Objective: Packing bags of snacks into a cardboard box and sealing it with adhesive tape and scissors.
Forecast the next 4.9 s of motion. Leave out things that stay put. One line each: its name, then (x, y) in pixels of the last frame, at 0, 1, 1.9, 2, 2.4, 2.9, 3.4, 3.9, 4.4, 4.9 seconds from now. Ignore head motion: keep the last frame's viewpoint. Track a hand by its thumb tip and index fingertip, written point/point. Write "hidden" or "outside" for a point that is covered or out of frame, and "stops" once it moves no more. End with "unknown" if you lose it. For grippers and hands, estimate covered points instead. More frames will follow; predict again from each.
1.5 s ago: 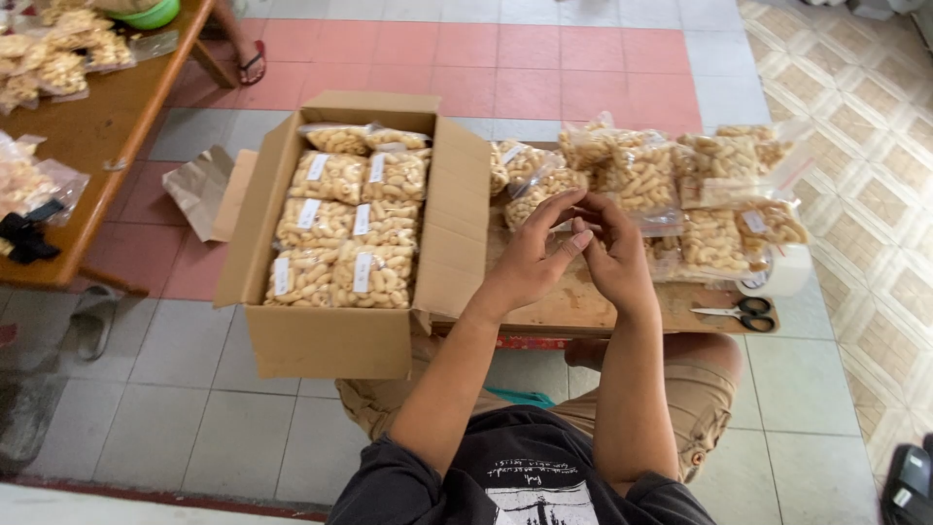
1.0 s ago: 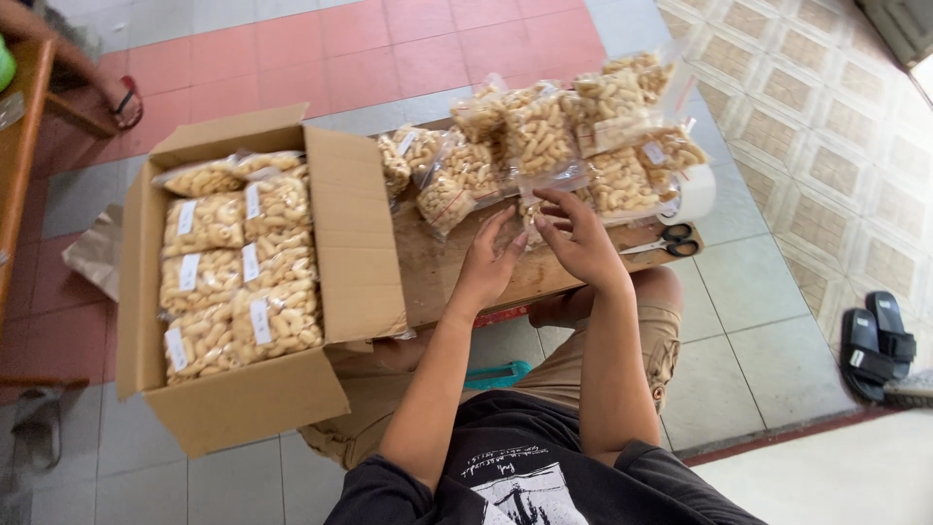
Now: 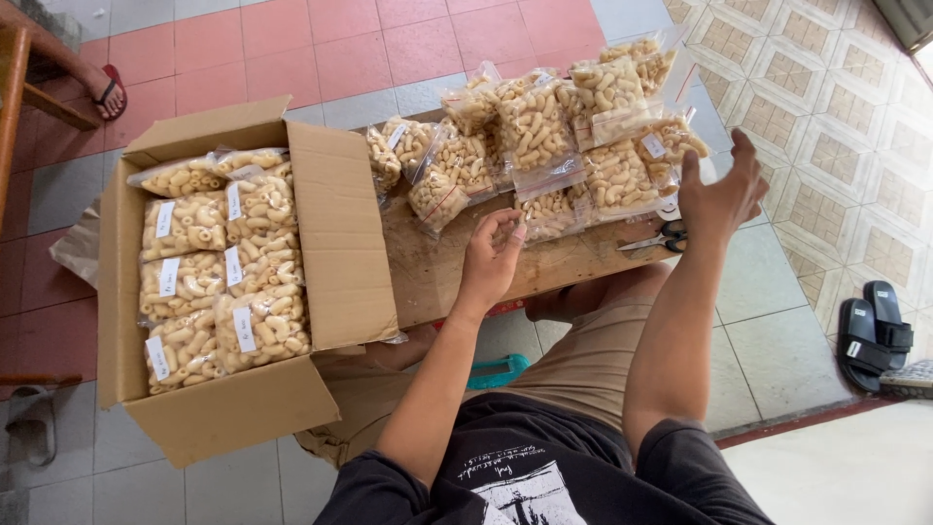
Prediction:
clear bag of snacks: (669, 146) (476, 219) (496, 200) (495, 199) (499, 200) (500, 200) (505, 203) (509, 206) (498, 210) (498, 210)
clear bag of snacks: (618, 178) (608, 178) (538, 209) (540, 207) (541, 212) (541, 212) (541, 212) (541, 212) hidden hidden
clear bag of snacks: (612, 99) (612, 99) (612, 99) (612, 99) (612, 99) (577, 119) (449, 171) (458, 172) (454, 170) (443, 172)
clear bag of snacks: hidden hidden hidden hidden hidden hidden (581, 121) (574, 121) (546, 199) (538, 196)
left hand: (521, 228)/(520, 216) (471, 242)/(446, 228) (481, 230)/(467, 208) (488, 236)/(481, 217) (496, 224)/(486, 205) (500, 221)/(494, 203) (459, 232)/(448, 204) (490, 214)/(481, 192) (452, 222)/(455, 210) (488, 217)/(483, 197)
right hand: (691, 157)/(733, 135) (581, 215)/(590, 204) (494, 241)/(515, 203) (499, 249)/(512, 207) (625, 152)/(654, 134) (562, 156)/(574, 96) (456, 227)/(453, 154) (563, 150)/(589, 106) (548, 220)/(560, 187) (563, 205)/(566, 185)

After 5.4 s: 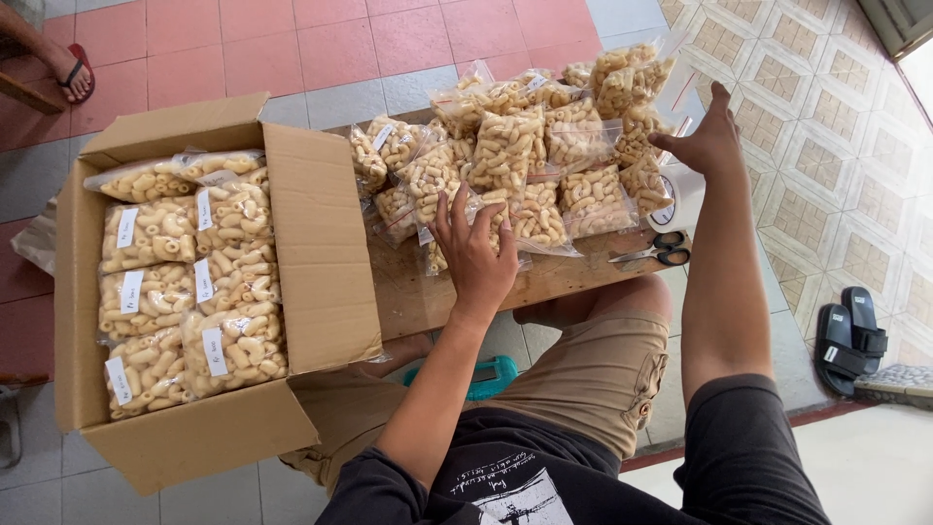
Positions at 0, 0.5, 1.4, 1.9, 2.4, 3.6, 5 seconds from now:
clear bag of snacks: (641, 131) (634, 130) (585, 129) (554, 181) (554, 181) (533, 179) hidden
clear bag of snacks: hidden hidden hidden (641, 146) (630, 136) (587, 188) (583, 195)
clear bag of snacks: (644, 184) (644, 184) (644, 184) (644, 184) (644, 184) (644, 184) (507, 188)
left hand: (505, 223)/(503, 211) (487, 225)/(486, 214) (484, 221)/(483, 204) (515, 228)/(512, 212) (508, 225)/(506, 212) (550, 251)/(549, 227) (487, 229)/(469, 199)
right hand: (650, 138)/(719, 85) (629, 137)/(646, 91) (607, 166)/(611, 137) (644, 143)/(666, 110) (664, 119)/(668, 115) (640, 200)/(634, 193) (505, 234)/(506, 201)

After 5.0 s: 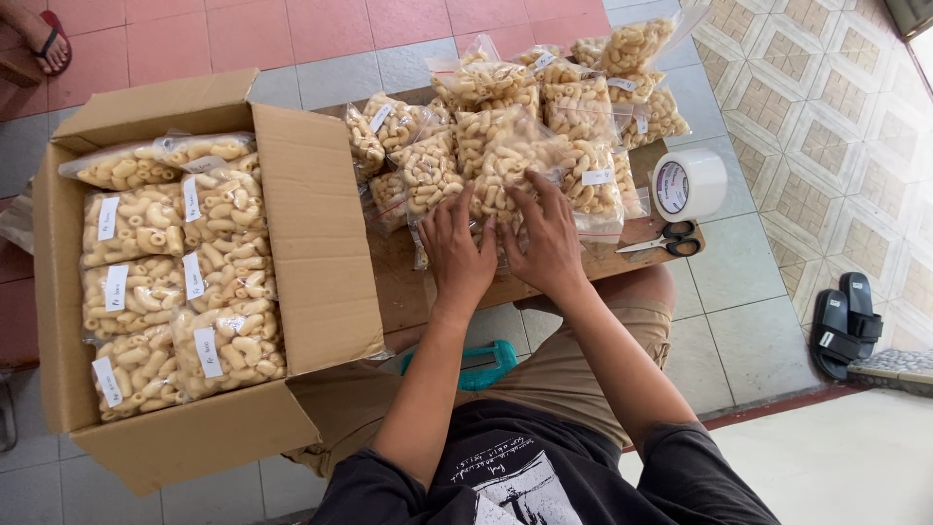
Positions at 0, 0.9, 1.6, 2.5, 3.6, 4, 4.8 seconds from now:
brown cardboard box: (194, 280) (194, 280) (194, 280) (194, 280) (162, 268) (186, 277) (197, 266)
clear bag of snacks: (512, 175) (474, 193) (488, 188) (490, 196) stops
left hand: (489, 218)/(471, 186) (466, 204)/(468, 172) (486, 207)/(481, 175) (238, 374)/(194, 342) (157, 414)/(53, 396) (187, 324)/(101, 259) (113, 278)/(92, 228)
right hand: (509, 224)/(511, 189) (475, 211)/(472, 174) (492, 213)/(490, 175) (401, 287)/(380, 259) (189, 113)/(182, 66) (114, 286)/(98, 213) (129, 303)/(112, 217)

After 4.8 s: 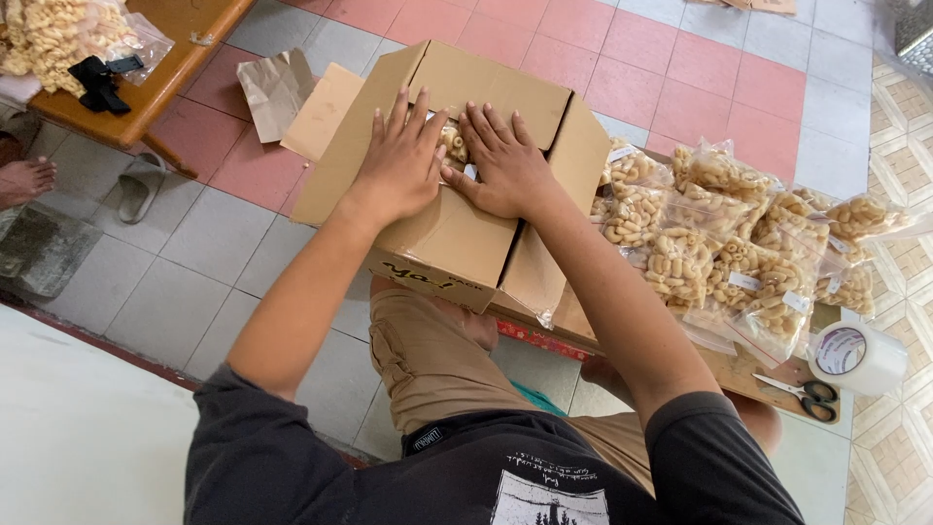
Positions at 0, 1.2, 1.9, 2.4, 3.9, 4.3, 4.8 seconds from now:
brown cardboard box: (455, 178) (440, 176) (452, 178) (450, 179) (497, 184) stops
left hand: (437, 151)/(445, 112) (460, 153)/(446, 108) (438, 137)/(446, 107) (391, 178)/(363, 140) (451, 148)/(467, 121) (486, 180)/(482, 133) (495, 179)/(491, 138)
right hand: (441, 173)/(459, 113) (508, 155)/(519, 104) (432, 161)/(451, 113) (424, 171)/(436, 126) (511, 158)/(511, 102) (491, 165)/(492, 124) (527, 169)/(512, 125)

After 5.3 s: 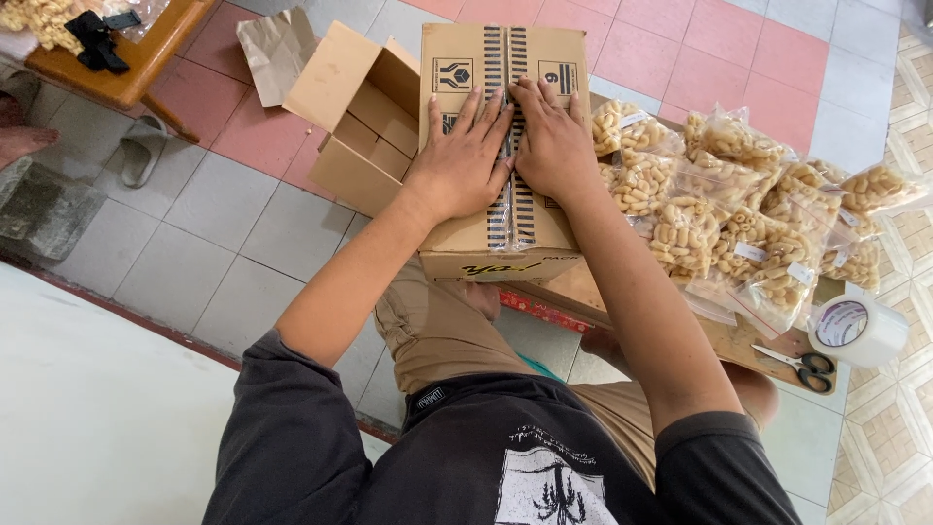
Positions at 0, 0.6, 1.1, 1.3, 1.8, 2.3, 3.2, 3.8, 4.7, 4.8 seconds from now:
brown cardboard box: (503, 153) (501, 156) (496, 150) (495, 152) (480, 162) (465, 162) (474, 161) (473, 160) stops
left hand: (516, 155)/(512, 102) (513, 148)/(516, 107) (519, 67)/(505, 40) (522, 54)/(503, 22) (474, 57)/(461, 34) (474, 57)/(460, 42) (476, 57)/(460, 43) (480, 54)/(458, 48) (479, 50)/(466, 39) (480, 49)/(467, 32)
right hand: (527, 132)/(512, 86) (527, 137)/(519, 83) (466, 200)/(486, 137) (480, 205)/(487, 154) (467, 242)/(474, 184) (470, 239)/(478, 184) (471, 238)/(475, 187) (480, 233)/(474, 187) (486, 240)/(482, 200) (487, 243)/(484, 207)

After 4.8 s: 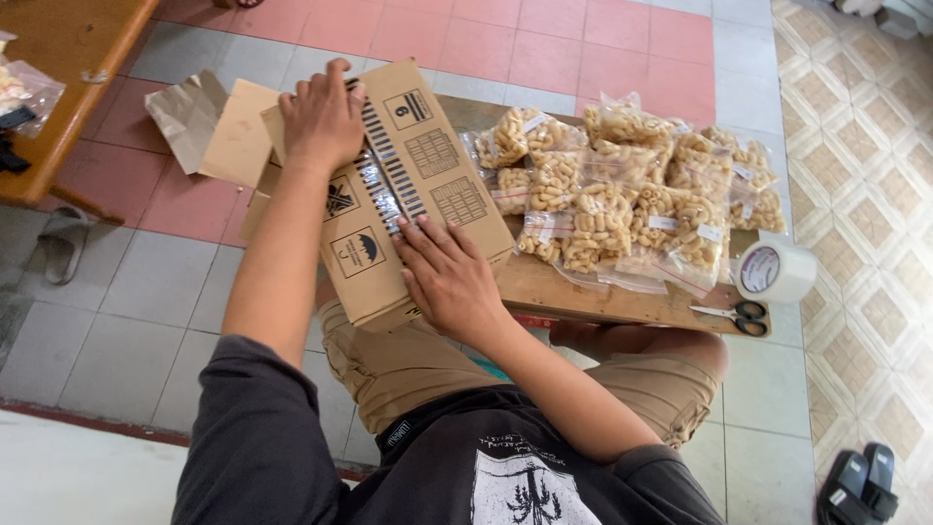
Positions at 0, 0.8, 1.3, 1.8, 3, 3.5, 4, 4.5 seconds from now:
brown cardboard box: (394, 193) (363, 207) (350, 199) stops
roll of clear tape: (776, 271) (776, 271) (776, 271) (776, 271) (789, 280) (784, 288) (818, 277) (895, 307)
left hand: (363, 87)/(349, 73) (494, 231)/(440, 188) (632, 312)/(641, 292) (805, 220)/(833, 195) (749, 250)/(769, 238) (739, 261)/(746, 260) (762, 244)/(776, 248) (814, 257)/(837, 251)
right hand: (403, 271)/(394, 237) (478, 342)/(464, 306) (689, 303)/(683, 284) (838, 282)/(848, 276) (839, 289)/(812, 298) (836, 299)/(810, 297) (878, 287)/(849, 302) outside/(922, 321)

